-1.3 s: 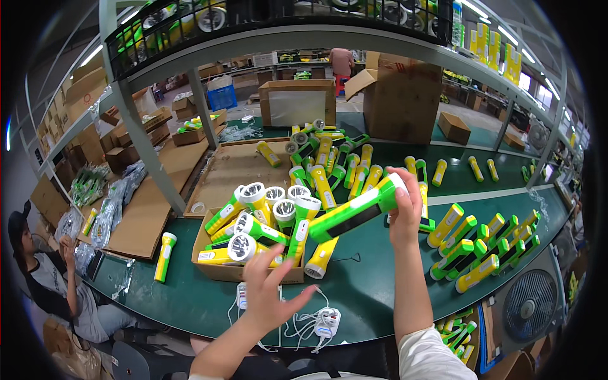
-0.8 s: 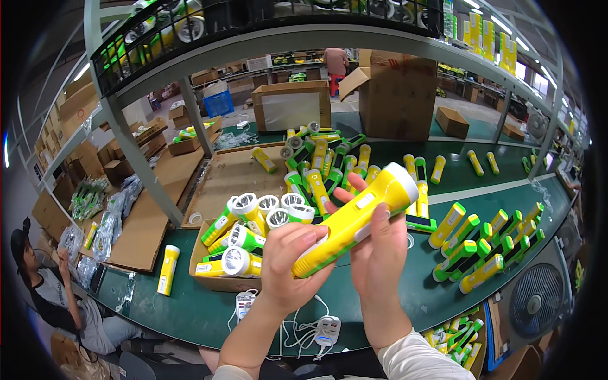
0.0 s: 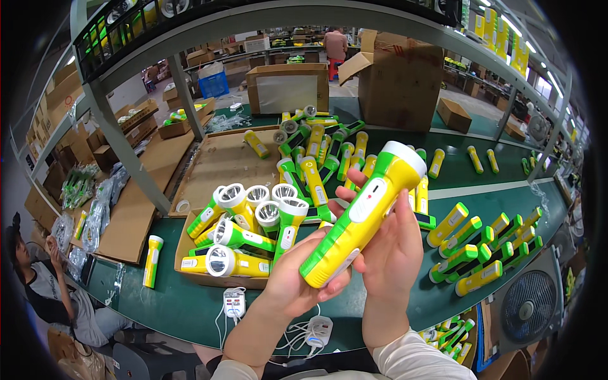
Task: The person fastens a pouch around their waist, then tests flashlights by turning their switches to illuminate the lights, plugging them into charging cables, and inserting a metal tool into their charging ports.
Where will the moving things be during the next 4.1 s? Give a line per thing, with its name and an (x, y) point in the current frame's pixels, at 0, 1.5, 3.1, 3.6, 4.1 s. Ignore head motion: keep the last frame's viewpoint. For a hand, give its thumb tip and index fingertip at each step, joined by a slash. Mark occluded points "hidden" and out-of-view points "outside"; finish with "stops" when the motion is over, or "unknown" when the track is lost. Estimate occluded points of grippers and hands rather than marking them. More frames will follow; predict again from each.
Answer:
yellow and green flashlight: (363, 215) (329, 220) (338, 216) (337, 216) (330, 220)
left hand: (317, 227)/(353, 231) (354, 261)/(336, 225) (322, 261)/(304, 262) (365, 283)/(343, 270) (371, 298)/(344, 253)
right hand: (416, 193)/(380, 169) (339, 187)/(313, 197) (338, 179)/(354, 164) (335, 178)/(330, 172) (318, 180)/(312, 173)

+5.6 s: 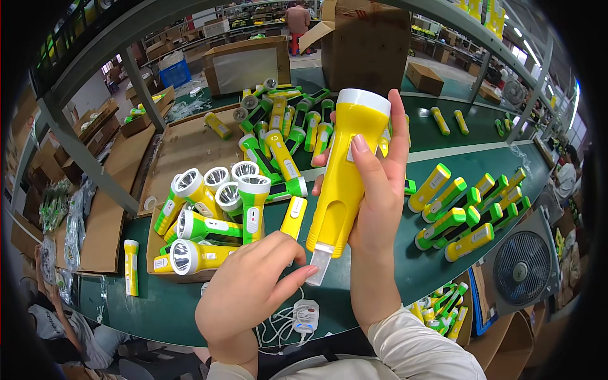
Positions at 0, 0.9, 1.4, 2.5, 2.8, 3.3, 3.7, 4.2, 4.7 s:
yellow and green flashlight: (346, 174) (305, 196) (316, 191) (334, 180) (346, 181) (273, 242) (233, 341) (241, 355) (266, 354)
left hand: (313, 273)/(295, 263) (360, 308)/(331, 288) (366, 296)/(337, 280) (285, 215)/(239, 201) (322, 246)/(281, 248) (286, 306)/(240, 312) (227, 353)/(180, 283) (254, 364)/(224, 356) (274, 361)/(255, 345)
right hand: (362, 140)/(391, 97) (302, 151)/(270, 153) (322, 143)/(285, 155) (415, 191)/(361, 111) (396, 159)/(340, 126) (315, 200)/(236, 197) (240, 354)/(226, 323) (268, 361)/(254, 334) (289, 353)/(270, 332)

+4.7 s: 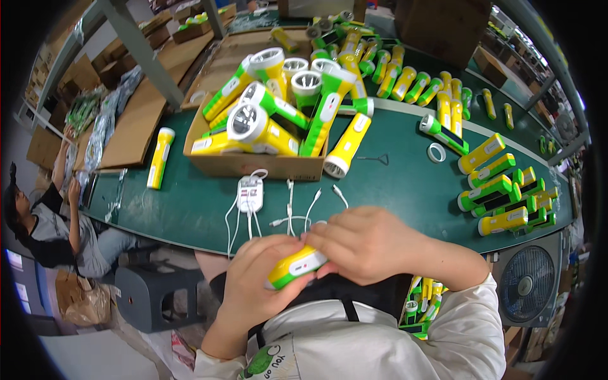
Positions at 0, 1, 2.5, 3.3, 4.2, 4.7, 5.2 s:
yellow and green flashlight: (302, 263) (299, 251) (232, 238) (230, 236) (229, 240) (242, 247) (222, 233)
thin metal tool with loop handle: (374, 159) (378, 162) (284, 263) (288, 264) (274, 271) (293, 274) (289, 252)
left hand: (305, 276)/(296, 247) (281, 286)/(266, 260) (291, 280)/(213, 234) (249, 274)/(211, 227) (221, 256)/(213, 224) (236, 271)/(227, 230) (242, 277)/(203, 230)
right hand: (327, 268)/(315, 236) (387, 163)/(387, 155) (314, 260)/(298, 252) (301, 262)/(288, 238) (316, 297)/(272, 248) (323, 306)/(299, 275) (310, 244)/(299, 233)

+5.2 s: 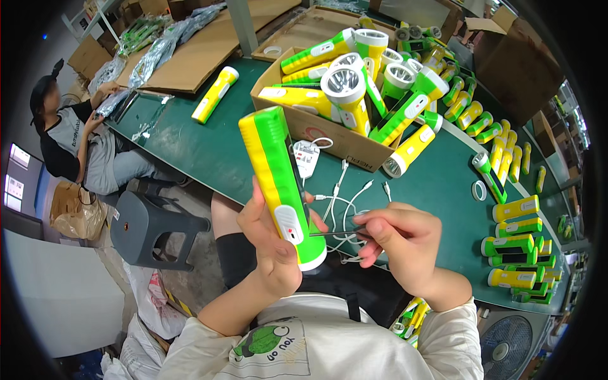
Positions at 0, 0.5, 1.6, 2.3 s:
yellow and green flashlight: (282, 188) (285, 203) (291, 195) (285, 198)
thin metal tool with loop handle: (342, 233) (328, 255) (339, 237) (341, 243)
left hand: (289, 242)/(258, 178) (265, 217)/(275, 187) (241, 201)/(279, 173) (277, 238)/(264, 183)
right hand: (368, 231)/(360, 217) (336, 279)/(333, 239) (359, 246)/(365, 206) (364, 242)/(364, 242)

